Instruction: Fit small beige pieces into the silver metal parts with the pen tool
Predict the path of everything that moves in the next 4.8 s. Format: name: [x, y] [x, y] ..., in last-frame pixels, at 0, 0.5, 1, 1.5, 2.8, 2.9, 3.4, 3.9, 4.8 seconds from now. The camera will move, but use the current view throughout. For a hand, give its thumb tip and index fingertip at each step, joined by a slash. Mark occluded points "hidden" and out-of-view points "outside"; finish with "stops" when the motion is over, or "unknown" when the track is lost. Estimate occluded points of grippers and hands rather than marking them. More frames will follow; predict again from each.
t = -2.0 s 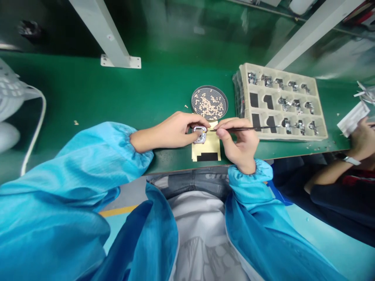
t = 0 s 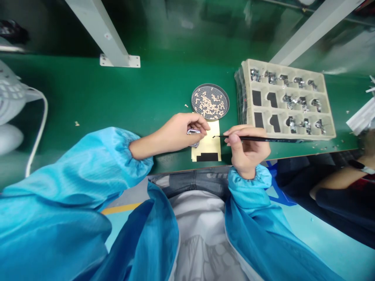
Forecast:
black pen-like tweezers: [252, 138] [251, 138] [255, 138] [265, 135] [249, 143] [243, 141] [237, 139] [238, 138] [315, 95]
small silver and purple casing: [194, 135] [193, 137] [196, 137] [197, 127] [199, 133] [199, 133] [199, 132] [199, 132] [195, 118]
left hand: [205, 137]/[209, 132] [205, 136]/[210, 131] [201, 138]/[204, 125] [204, 144]/[205, 120] [206, 137]/[206, 128] [206, 137]/[208, 127] [205, 134]/[208, 127] [203, 133]/[209, 126] [205, 122]/[195, 109]
right hand: [230, 135]/[234, 134] [228, 136]/[232, 135] [231, 136]/[236, 134] [241, 129]/[246, 130] [223, 139]/[227, 138] [218, 138]/[222, 137] [215, 137]/[216, 134] [215, 137]/[215, 133] [302, 90]/[300, 96]

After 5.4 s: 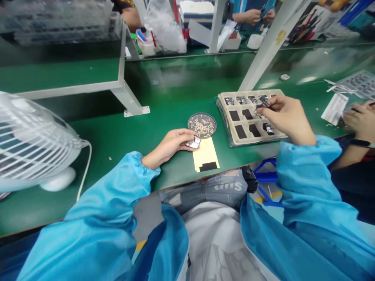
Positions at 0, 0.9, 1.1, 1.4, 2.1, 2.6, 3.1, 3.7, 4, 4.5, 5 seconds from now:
black pen-like tweezers: [265, 104] [216, 139] [216, 139] [217, 138] [217, 138] [217, 138] [217, 138] [217, 139] [217, 141] [217, 141] [216, 146]
small silver and purple casing: [193, 142] [199, 139] [199, 139] [197, 138] [196, 138] [197, 138] stops
small silver circuit component: [258, 114] [203, 141] [203, 141] [202, 142] [202, 141] [202, 142] [203, 142] [203, 144] [204, 144] [203, 145] hidden
left hand: [197, 137]/[197, 135] [199, 139]/[204, 135] [200, 141]/[204, 135] [204, 147]/[205, 135] [204, 149]/[204, 134] [203, 149]/[204, 134] [203, 149]/[205, 135] [207, 150]/[207, 138] [206, 148]/[207, 139] [206, 148]/[205, 143] [199, 146]/[203, 142]
right hand: [256, 110]/[263, 111] [202, 143]/[206, 149] [202, 145]/[206, 149] [203, 143]/[207, 149] [204, 143]/[207, 148] [204, 143]/[208, 148] [204, 142]/[209, 147] [202, 146]/[208, 141] [202, 147]/[207, 146] [202, 148]/[209, 148] [204, 146]/[204, 145]

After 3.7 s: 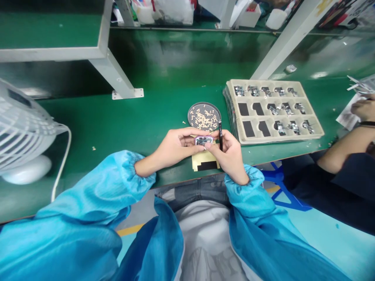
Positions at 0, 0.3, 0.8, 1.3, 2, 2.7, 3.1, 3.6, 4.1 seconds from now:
black pen-like tweezers: [221, 136] [221, 138] [221, 138] [220, 144] [208, 121] [213, 145] [207, 145] stops
small silver and purple casing: [204, 141] [206, 141] [206, 141] [202, 139] [185, 128] [163, 74] [159, 72] stops
left hand: [209, 149]/[210, 134] [208, 146]/[209, 135] [207, 145]/[207, 139] [199, 142]/[205, 138] [187, 128]/[191, 122] [163, 85]/[165, 79] [175, 98]/[179, 97] stops
right hand: [203, 144]/[210, 137] [203, 144]/[209, 143] [203, 145]/[211, 145] [205, 143]/[205, 142] [204, 125]/[202, 124] [207, 147]/[202, 144] stops

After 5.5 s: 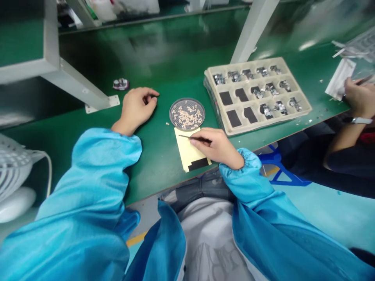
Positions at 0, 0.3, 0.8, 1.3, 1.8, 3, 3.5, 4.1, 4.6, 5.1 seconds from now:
black pen-like tweezers: [196, 138] [192, 142] [184, 145] [189, 144] [211, 136] [202, 142] [212, 138] [209, 140] [211, 140] [207, 142]
small silver and purple casing: [259, 44] [259, 44] [259, 44] [249, 43] [188, 79] [179, 151] stops
left hand: [154, 100]/[158, 96] [154, 100]/[157, 97] [217, 50]/[216, 48] [236, 57]/[234, 52] [178, 92]/[179, 84] [181, 150]/[188, 145] [182, 150]/[189, 143] [183, 149]/[189, 143] [181, 150]/[190, 141] [180, 149]/[191, 142]
right hand: [191, 142]/[190, 143] [189, 145]/[184, 141] [191, 147]/[186, 146] [192, 148]/[191, 147] [205, 138]/[210, 146] [192, 153]/[195, 149] [200, 143]/[201, 142] [196, 146]/[196, 145] [197, 147]/[196, 144] [195, 150]/[193, 147]

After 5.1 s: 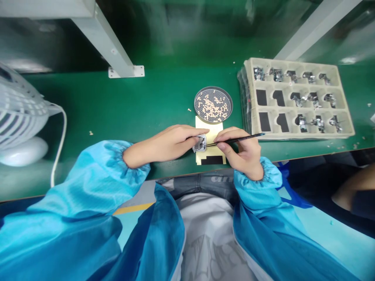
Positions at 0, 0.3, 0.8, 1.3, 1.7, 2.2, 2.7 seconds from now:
black pen-like tweezers: [236, 140] [240, 138] [290, 121] [301, 64] [300, 65] [220, 129] [242, 128]
small silver and purple casing: [200, 143] [198, 139] [197, 132] [193, 128] [195, 133] [195, 150] [200, 131]
small silver circuit component: [292, 76] [292, 76] [292, 76] [294, 72] [279, 85] [207, 135] [217, 128]
left hand: [200, 139]/[212, 135] [201, 135]/[211, 131] [200, 130]/[205, 123] [202, 133]/[200, 122] [211, 133]/[203, 130] [212, 137]/[200, 145] [201, 118]/[208, 122]
right hand: [218, 145]/[218, 141] [223, 144]/[225, 142] [278, 121]/[259, 133] [291, 80]/[294, 75] [277, 78]/[277, 81] [209, 130]/[206, 121] [221, 131]/[221, 124]

